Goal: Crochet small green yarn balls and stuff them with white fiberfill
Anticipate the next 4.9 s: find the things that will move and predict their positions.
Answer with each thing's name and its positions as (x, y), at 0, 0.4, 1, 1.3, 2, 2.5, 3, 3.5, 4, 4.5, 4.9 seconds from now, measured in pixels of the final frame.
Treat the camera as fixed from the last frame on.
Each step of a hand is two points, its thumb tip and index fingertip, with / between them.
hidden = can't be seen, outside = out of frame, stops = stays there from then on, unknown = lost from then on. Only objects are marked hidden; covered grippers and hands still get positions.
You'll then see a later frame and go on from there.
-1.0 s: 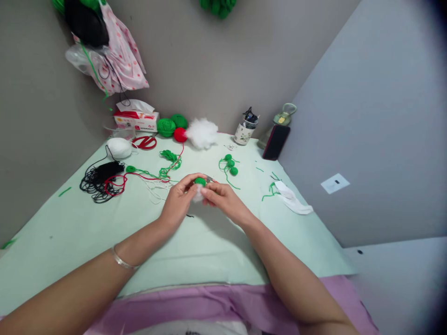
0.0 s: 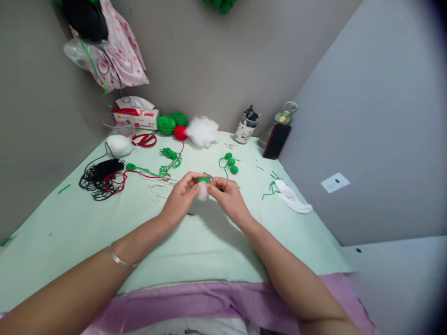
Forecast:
small tuft of white fiberfill: (203, 192) (199, 194) (205, 192) (199, 193) (201, 184) (197, 183) (205, 180) (200, 181) (200, 185) (203, 190) (204, 189)
left hand: (206, 184)/(208, 178) (205, 184)/(203, 181) (209, 186)/(205, 183) (204, 185)/(201, 184) (207, 186)/(203, 185) (204, 187)/(201, 188) (211, 185)/(209, 186) (206, 187)/(199, 186) (210, 188)/(204, 181) (210, 188)/(201, 183) (207, 184)/(200, 183)
right hand: (205, 186)/(211, 196) (204, 192)/(210, 199) (209, 186)/(213, 194) (201, 194)/(206, 202) (206, 187)/(210, 198) (203, 192)/(210, 198) (208, 184)/(216, 195) (204, 192)/(206, 202) (203, 183)/(209, 195) (207, 187)/(210, 198) (204, 190)/(207, 196)

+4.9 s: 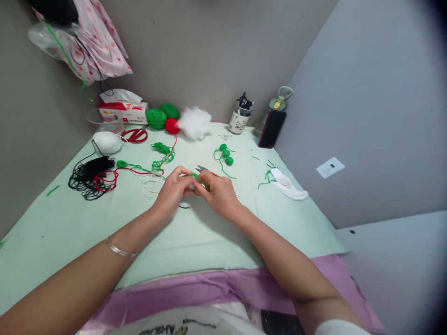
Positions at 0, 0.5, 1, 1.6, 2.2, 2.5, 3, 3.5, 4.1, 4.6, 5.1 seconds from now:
small tuft of white fiberfill: (196, 181) (197, 179) (195, 179) (192, 178) (195, 174) (190, 174) (195, 181) hidden hidden hidden hidden
left hand: (199, 177)/(193, 176) (203, 177)/(193, 176) (197, 176)/(190, 175) (194, 175)/(199, 173) (203, 176)/(207, 174) (199, 177)/(201, 175) (199, 182)/(193, 175) (198, 178)/(192, 175) (198, 175)/(192, 174) (198, 179)/(189, 176) (200, 174)/(196, 172)
right hand: (197, 183)/(200, 188) (201, 177)/(203, 186) (197, 181)/(196, 188) (196, 181)/(198, 180) (200, 175)/(204, 185) (199, 181)/(197, 190) (192, 174)/(202, 188) (197, 181)/(201, 191) (196, 180)/(201, 188) (196, 187)/(194, 193) (197, 177)/(202, 184)

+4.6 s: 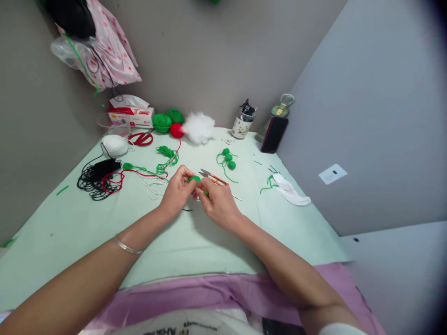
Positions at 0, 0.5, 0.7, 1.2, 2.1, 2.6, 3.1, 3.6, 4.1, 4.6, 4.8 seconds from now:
small green crocheted ball with yarn tail: (196, 180) (199, 177) (199, 177) (190, 175) (184, 172) (188, 176) (192, 178) (194, 178) (191, 177) (190, 173) (194, 179)
yellow crochet hook: hidden hidden hidden (223, 190) (218, 186) (217, 201) (221, 196) (223, 195) (206, 203) (221, 208) (220, 212)
left hand: (202, 182)/(193, 179) (204, 177)/(199, 176) (204, 177)/(203, 175) (195, 174)/(187, 171) (192, 173)/(184, 170) (196, 179)/(193, 173) (197, 182)/(197, 175) (198, 180)/(198, 175) (194, 179)/(196, 176) (190, 178)/(193, 169) (194, 182)/(196, 176)
right hand: (199, 190)/(197, 196) (200, 180)/(205, 187) (201, 180)/(204, 187) (192, 192)/(186, 189) (214, 185)/(209, 183) (200, 188)/(193, 191) (204, 187)/(196, 191) (204, 184)/(197, 188) (194, 193)/(188, 191) (200, 203)/(189, 212) (201, 205)/(188, 212)

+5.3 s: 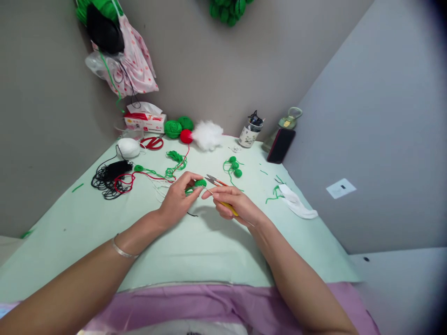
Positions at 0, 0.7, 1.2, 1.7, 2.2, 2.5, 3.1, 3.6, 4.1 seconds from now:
small green crocheted ball with yarn tail: (200, 183) (203, 184) (200, 182) (199, 178) (204, 182) (206, 184) (206, 186) (207, 190) (204, 190)
small tuft of white fiberfill: hidden hidden hidden (199, 183) (205, 187) (208, 189) hidden hidden hidden
left hand: (201, 186)/(202, 181) (204, 186)/(206, 184) (201, 185)/(204, 179) (203, 179)/(197, 175) (208, 183)/(205, 178) (210, 186)/(205, 182) (211, 188)/(203, 186) stops
right hand: (212, 196)/(203, 198) (211, 193)/(203, 197) (206, 198)/(194, 205) (218, 191)/(214, 184) (222, 178)/(224, 192) (214, 184)/(215, 186) (210, 191)/(211, 202) (208, 192)/(214, 199) (209, 192)/(210, 200)

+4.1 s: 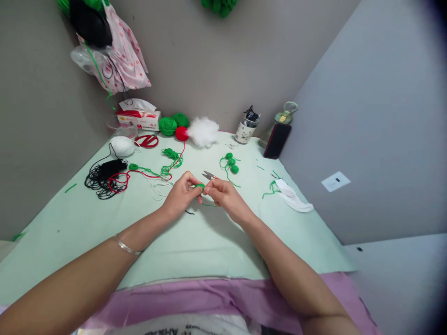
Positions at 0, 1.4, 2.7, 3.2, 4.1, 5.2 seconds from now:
small green crocheted ball with yarn tail: (200, 187) (198, 183) (194, 180) stops
yellow crochet hook: (227, 198) (227, 198) (213, 204) (217, 200) (221, 200) (222, 205)
left hand: (206, 188)/(197, 185) (204, 184)/(199, 180) (199, 182)/(201, 175) (199, 182)/(200, 174) (201, 185)/(203, 178) (199, 184)/(201, 173)
right hand: (204, 188)/(206, 197) (199, 194)/(199, 200) (205, 192)/(201, 196) (205, 190)/(197, 192) (206, 190)/(201, 193) (199, 194)/(199, 198)

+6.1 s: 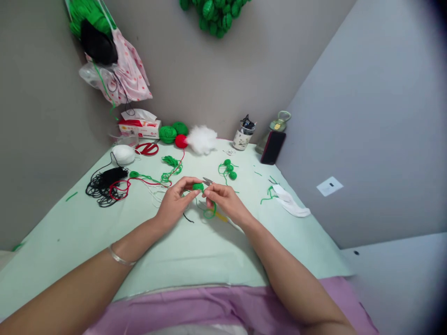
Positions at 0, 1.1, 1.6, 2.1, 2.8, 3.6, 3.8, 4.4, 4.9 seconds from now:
small green crocheted ball with yarn tail: (198, 187) (197, 194) (196, 194) (202, 186) (202, 196) (163, 162) (157, 162) (195, 184) (190, 180)
left hand: (202, 191)/(201, 183) (202, 195)/(201, 192) (199, 195)/(199, 190) (199, 185)/(198, 176) (205, 201)/(207, 195) (167, 162)/(159, 158) (164, 162)/(158, 159) (198, 190)/(197, 183) (194, 183)/(190, 177)
right hand: (203, 190)/(204, 197) (200, 201)/(203, 208) (199, 195)/(201, 202) (208, 187)/(208, 194) (209, 188)/(211, 192) (209, 230)/(198, 240) (204, 281)/(197, 290) (198, 197)/(195, 205) (210, 213)/(207, 206)

